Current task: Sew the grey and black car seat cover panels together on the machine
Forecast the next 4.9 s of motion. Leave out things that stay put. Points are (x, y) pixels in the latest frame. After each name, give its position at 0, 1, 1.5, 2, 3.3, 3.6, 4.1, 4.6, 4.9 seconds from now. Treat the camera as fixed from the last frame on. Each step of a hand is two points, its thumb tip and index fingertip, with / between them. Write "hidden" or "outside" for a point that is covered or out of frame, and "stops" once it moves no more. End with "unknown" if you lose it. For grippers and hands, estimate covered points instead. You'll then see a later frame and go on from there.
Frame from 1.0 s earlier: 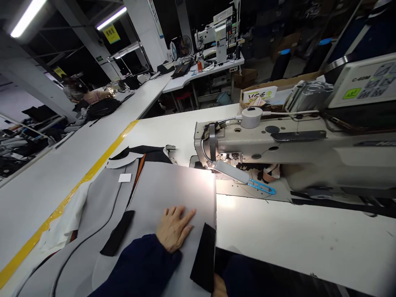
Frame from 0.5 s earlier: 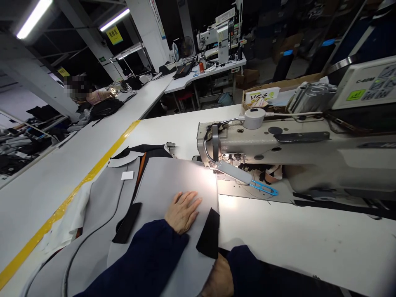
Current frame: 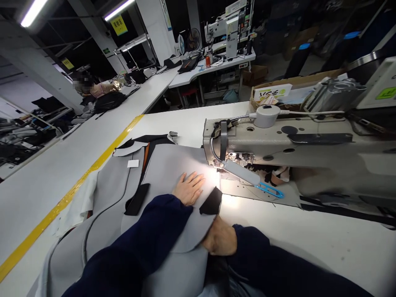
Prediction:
grey and black car seat cover: (148, 206) (151, 194) (156, 193) (153, 195) (157, 188) (158, 185) (161, 185) (164, 199) (163, 200)
left hand: (201, 190)/(206, 180) (211, 185)/(216, 182) (208, 188)/(217, 182) (211, 175)/(216, 175) (206, 194)/(215, 188) (206, 188)/(215, 182) (211, 176)/(214, 173) (172, 193)/(171, 179) (158, 211)/(153, 200)
right hand: (202, 241)/(199, 240) (195, 225)/(194, 225) unknown

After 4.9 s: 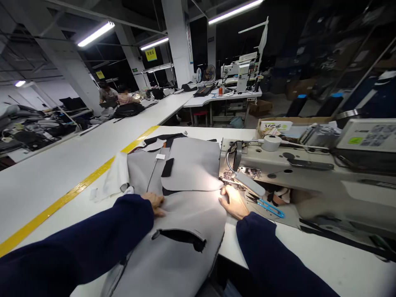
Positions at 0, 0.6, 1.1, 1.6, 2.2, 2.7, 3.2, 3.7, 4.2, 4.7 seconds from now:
grey and black car seat cover: (173, 202) (173, 208) (173, 185) (174, 179) (188, 183) (190, 182) (186, 172) (187, 170) (188, 168) (188, 171)
left hand: (166, 212)/(162, 202) (207, 195)/(194, 192) (192, 233)/(192, 228) (182, 199)/(192, 189) (202, 173)/(208, 170) (208, 177)/(211, 176) (216, 189)/(214, 184) (214, 185)/(217, 184) (218, 193)/(218, 190) (221, 194)/(220, 193)

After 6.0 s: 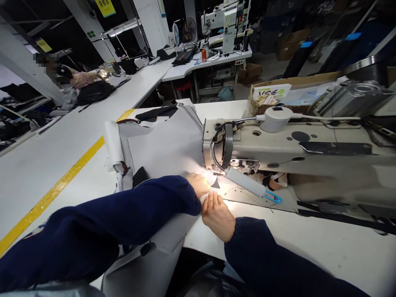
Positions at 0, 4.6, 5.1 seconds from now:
grey and black car seat cover: (161, 169) (120, 147) (133, 139)
left hand: (200, 192)/(203, 188) (201, 179)/(203, 183) (194, 182)/(196, 171)

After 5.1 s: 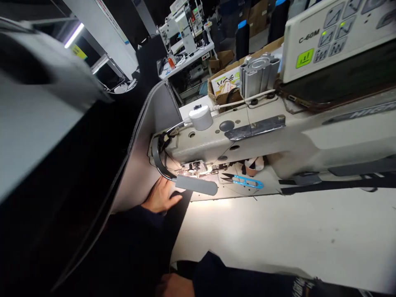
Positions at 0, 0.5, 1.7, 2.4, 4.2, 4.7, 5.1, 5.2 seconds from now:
grey and black car seat cover: (102, 173) (106, 208) (82, 198) (84, 204) (89, 200) (91, 200) (90, 201) (87, 201)
left hand: (176, 193)/(177, 181) (175, 209)/(182, 209) (177, 201)/(187, 184) (191, 210)/(195, 196) (181, 215)/(196, 204) (191, 222)/(200, 208) (193, 220)/(201, 209) (193, 213)/(201, 204)
right hand: outside outside (196, 253)/(190, 246) (207, 251)/(198, 242) (165, 259)/(174, 262) (180, 271)/(182, 272) unknown

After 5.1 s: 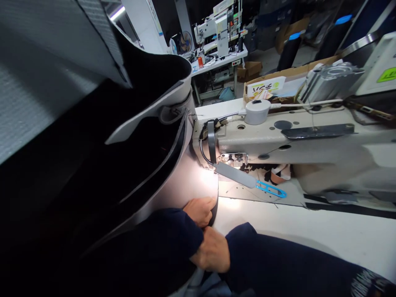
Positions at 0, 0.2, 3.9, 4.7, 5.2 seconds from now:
grey and black car seat cover: (118, 169) (115, 168) (90, 175) (116, 187) (124, 182)
left hand: (207, 212)/(215, 203) (208, 205)/(215, 199) (162, 189)/(173, 189) (159, 218)/(163, 218) (222, 191)/(217, 183)

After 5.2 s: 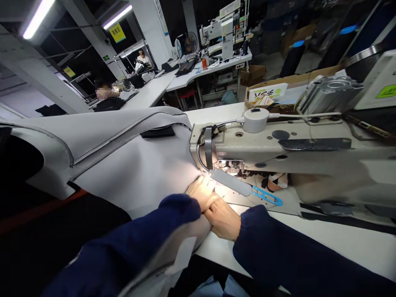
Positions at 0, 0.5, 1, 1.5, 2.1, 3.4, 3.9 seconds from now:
grey and black car seat cover: (121, 181) (121, 181) (119, 186) (117, 189) (122, 190) (130, 190) (128, 188)
left hand: (218, 195)/(214, 187) (208, 193)/(209, 192) (213, 194)/(212, 193) (211, 191)/(212, 190) (159, 207)/(170, 202) (211, 188)/(210, 185) (208, 190)/(211, 188)
right hand: (210, 219)/(201, 210) (211, 208)/(207, 203) (213, 203)/(209, 202) unknown

